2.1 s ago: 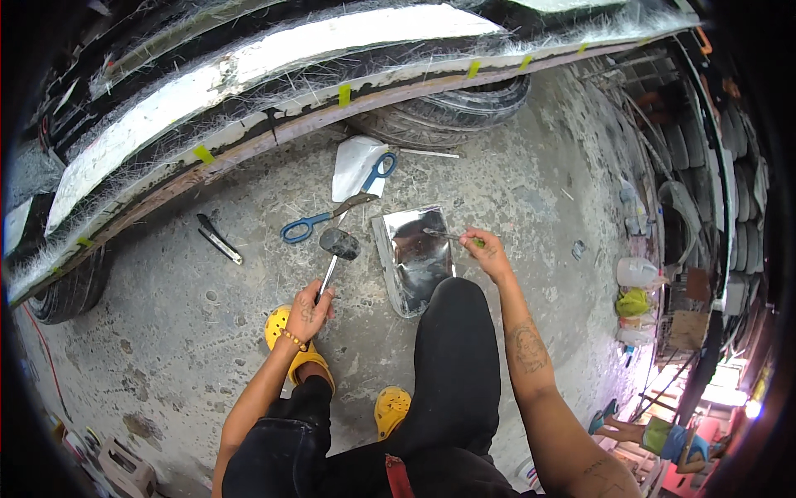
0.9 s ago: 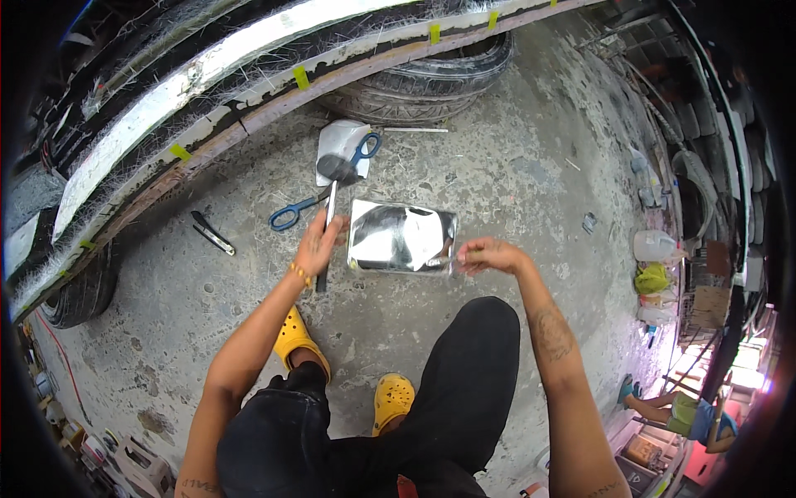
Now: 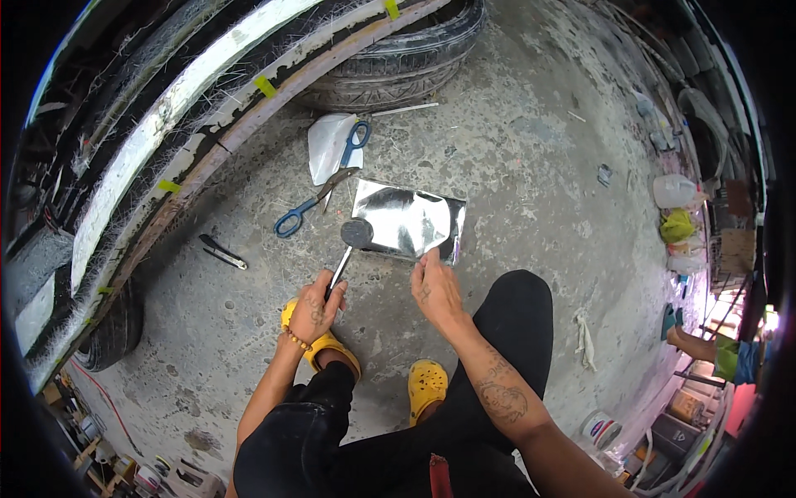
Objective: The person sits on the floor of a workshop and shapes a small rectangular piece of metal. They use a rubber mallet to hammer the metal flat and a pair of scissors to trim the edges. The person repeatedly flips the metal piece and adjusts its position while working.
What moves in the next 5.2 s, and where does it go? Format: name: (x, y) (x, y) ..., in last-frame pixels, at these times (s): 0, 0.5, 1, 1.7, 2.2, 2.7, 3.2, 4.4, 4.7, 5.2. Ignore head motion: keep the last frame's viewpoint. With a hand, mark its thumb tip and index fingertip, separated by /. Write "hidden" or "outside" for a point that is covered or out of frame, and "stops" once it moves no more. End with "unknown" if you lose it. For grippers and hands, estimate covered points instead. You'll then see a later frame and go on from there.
black rubber mallet: (346, 258) (355, 251) (347, 253) (402, 260) (397, 252) (391, 254) (382, 255) (395, 261) (376, 258) (395, 264)
green-handled screwdriver: (415, 260) (404, 265) (412, 265) (420, 276) stops
left hand: (342, 285)/(335, 291) (345, 275)/(338, 275) (343, 277)/(343, 280) (381, 284)/(369, 288) (379, 280)/(374, 276) (378, 279)/(371, 277) (367, 280)/(357, 281) (382, 284)/(371, 281) (364, 281)/(355, 283) (376, 288)/(367, 287)
right hand: (418, 267)/(425, 265) (397, 282)/(408, 270) (410, 290)/(420, 269) (415, 288)/(419, 288) (414, 294)/(419, 291) (415, 300)/(419, 291) (414, 300)/(419, 295) (418, 300)/(419, 300) (417, 297)/(420, 295) (414, 296)/(416, 294)

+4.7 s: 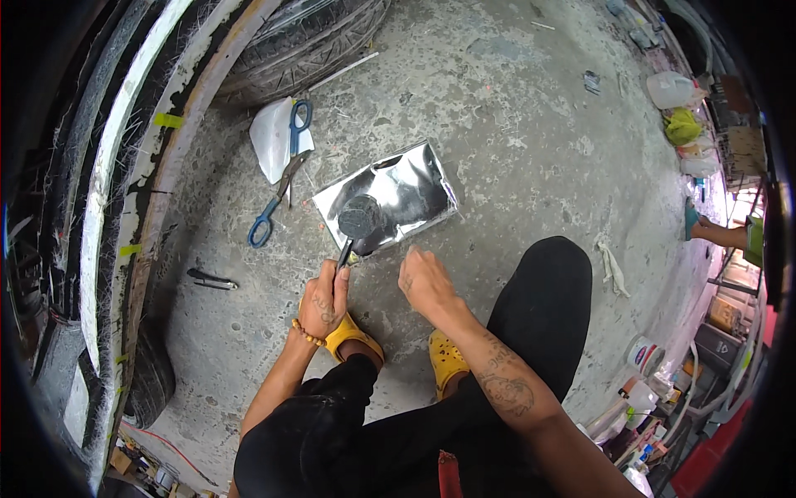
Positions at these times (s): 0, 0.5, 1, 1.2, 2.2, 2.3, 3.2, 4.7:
shiny rectangular metal can: (386, 199) (386, 203) (389, 202) (389, 209) (376, 217) (377, 217) (372, 213) (380, 191)
black rubber mallet: (348, 245) (373, 245) (374, 253) (333, 257) (274, 304) stops
green-handled screwdriver: (409, 247) (405, 247) (407, 248) (408, 248) (390, 278) (396, 279) (357, 259) (233, 292)
left hand: (345, 273)/(337, 277) (363, 274)/(353, 275) (367, 278)/(358, 280) (330, 277)/(325, 280) (392, 263)/(406, 275) (397, 266)/(409, 272) (363, 272)/(354, 275) (244, 300)/(244, 304)
right hand: (411, 271)/(414, 267) (406, 271)/(409, 267) (409, 268)/(412, 270) (411, 268)/(415, 274) (423, 227)/(422, 204) (424, 207)/(418, 159) (395, 275)/(390, 192) (401, 258)/(404, 179)

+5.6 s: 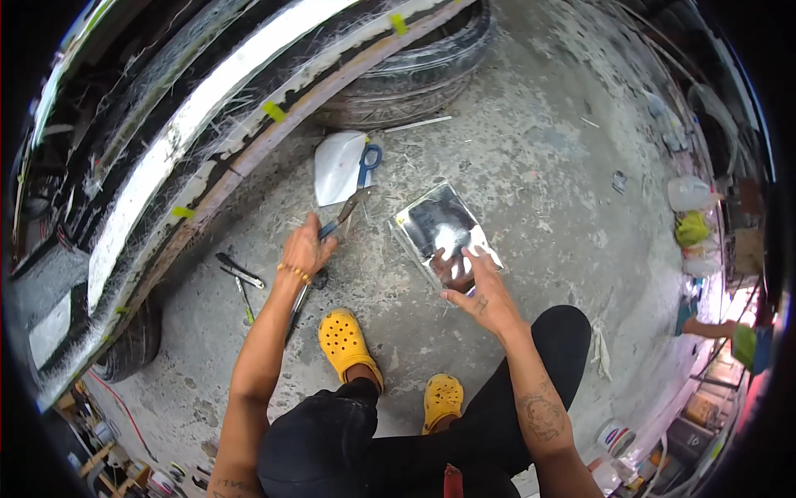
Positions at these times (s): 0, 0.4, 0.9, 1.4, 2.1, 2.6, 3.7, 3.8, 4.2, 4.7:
shiny rectangular metal can: (445, 237) (448, 241) (448, 241) (448, 241) (448, 241) (448, 241) (432, 221) (426, 221) (428, 223) (431, 215)
blue-handled tin snips: (348, 209) (358, 267) (333, 297) (368, 280) (393, 283) (392, 278) (448, 271) (443, 272) (453, 265) (449, 258)
left hand: (328, 238)/(315, 230) (319, 324)/(310, 318) (314, 345)/(311, 347) (328, 296)/(323, 298) (367, 316)/(355, 333) (369, 274)/(353, 300) (426, 276)/(411, 272) (422, 278)/(407, 273) (436, 268)/(422, 261) (426, 270)/(416, 264)
right hand: (441, 297)/(467, 249) (395, 291)/(436, 209) (334, 313)/(335, 285) (371, 254)/(342, 273) (384, 256)/(353, 285) (388, 248)/(345, 270) (461, 266)/(484, 216) (455, 266)/(479, 216) (461, 267)/(481, 221) (467, 253)/(484, 221)

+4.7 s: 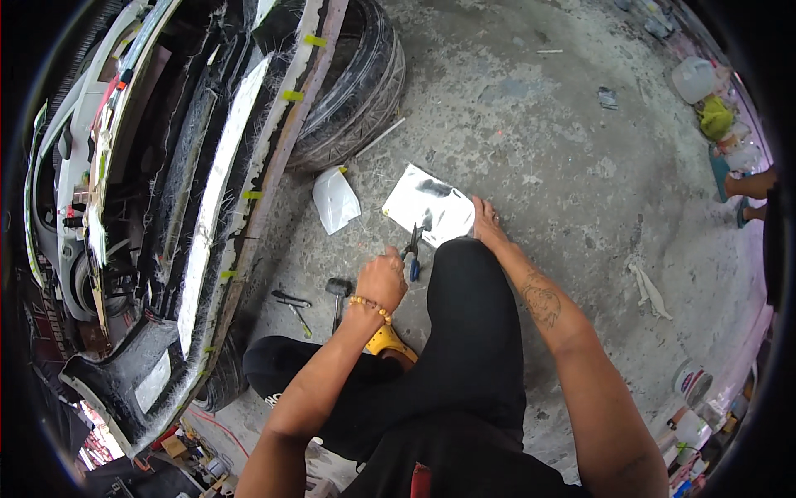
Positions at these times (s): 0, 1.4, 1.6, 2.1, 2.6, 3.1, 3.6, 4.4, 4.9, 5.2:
shiny rectangular metal can: (429, 205) (434, 190) (432, 186) (437, 182) (421, 210) (413, 223) (411, 220) stops
blue-handled tin snips: (412, 248) (419, 241) (420, 244) (432, 239) (405, 269) (403, 285) (404, 277) (412, 273) stops
left hand: (400, 262)/(391, 259) (404, 274)/(398, 271) (416, 270)/(409, 266) (428, 278)/(432, 279) (403, 311)/(392, 308) (396, 325)/(387, 316) (398, 309)/(391, 306) (405, 303)/(398, 298) (404, 300)/(396, 295) (405, 296)/(399, 293)
right hand: (465, 230)/(473, 196) (467, 226)/(469, 167) (467, 210)/(459, 157) (472, 211)/(464, 156) (459, 234)/(456, 185) (438, 246)/(430, 191) (440, 244)/(421, 184) (447, 242)/(422, 184) stops

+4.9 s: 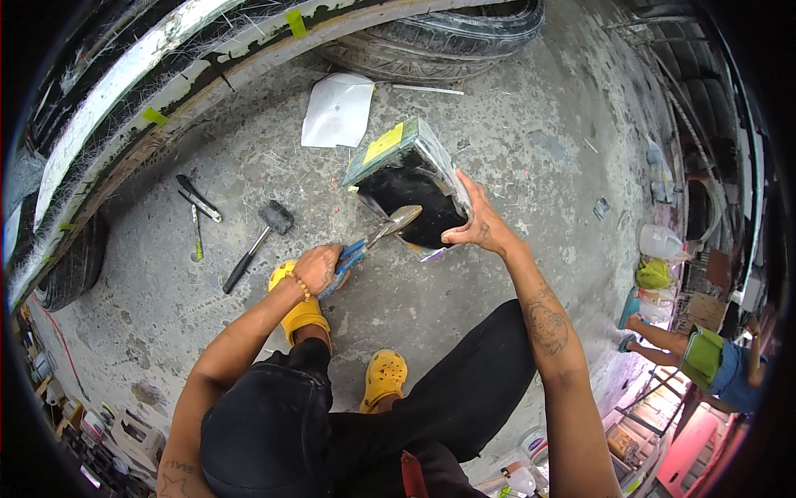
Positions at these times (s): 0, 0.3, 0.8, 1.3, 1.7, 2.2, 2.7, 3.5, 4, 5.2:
shiny rectangular metal can: (407, 189) (410, 188) (416, 184) (393, 233) (393, 231) (379, 226) (377, 227) stops
blue-handled tin snips: (371, 242) (373, 242) (378, 238) (351, 270) (344, 262) (324, 262) (326, 264) (330, 267) (322, 264) (329, 265)
left hand: (344, 270)/(336, 260) (348, 267)/(341, 260) (356, 270)/(347, 256) (324, 300)/(310, 291) (319, 287)/(302, 283) (303, 286)/(284, 282) (309, 298)/(287, 293) (306, 296)/(286, 296) (305, 297)/(287, 286) (302, 303)/(285, 295)
right hand: (447, 240)/(458, 168) (450, 241)/(461, 168) (452, 236)/(461, 164) (431, 275)/(434, 215) (418, 275)/(433, 216) (364, 274)/(423, 218) unknown

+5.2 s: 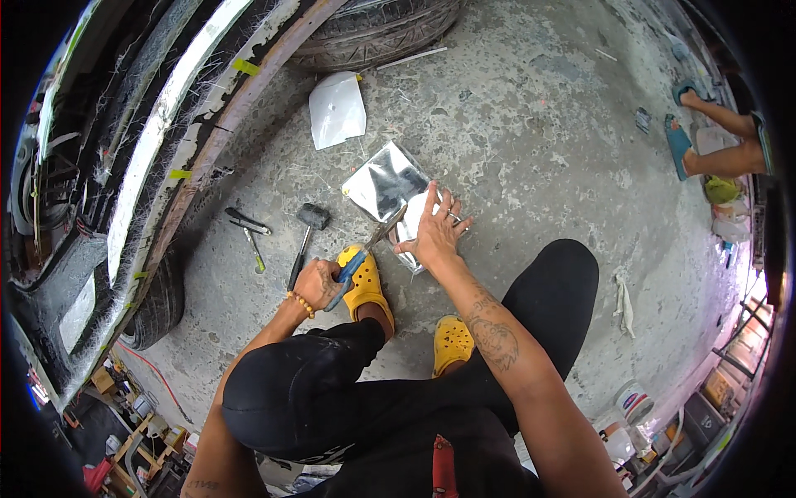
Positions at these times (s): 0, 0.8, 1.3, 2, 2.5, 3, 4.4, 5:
shiny rectangular metal can: (398, 202) (403, 204) (425, 173) (419, 166) (447, 169) (441, 165) (429, 170) (425, 173)
blue-handled tin snips: (368, 247) (373, 251) (398, 226) (399, 226) (391, 242) (386, 241) (398, 239) (397, 239)
left hand: (350, 286)/(336, 283) (351, 292)/(346, 264) (376, 269)/(371, 244) (383, 276)/(375, 250) (366, 286)/(362, 267) (360, 287)/(358, 271) (375, 284)/(367, 274) (380, 285)/(369, 275)
right hand: (399, 249)/(436, 184) (433, 230)/(452, 180) (456, 193)/(469, 145) (455, 177)/(471, 136) (474, 170)/(491, 151) (474, 169)/(484, 150) (455, 187)/(481, 143) (449, 195)/(478, 143)

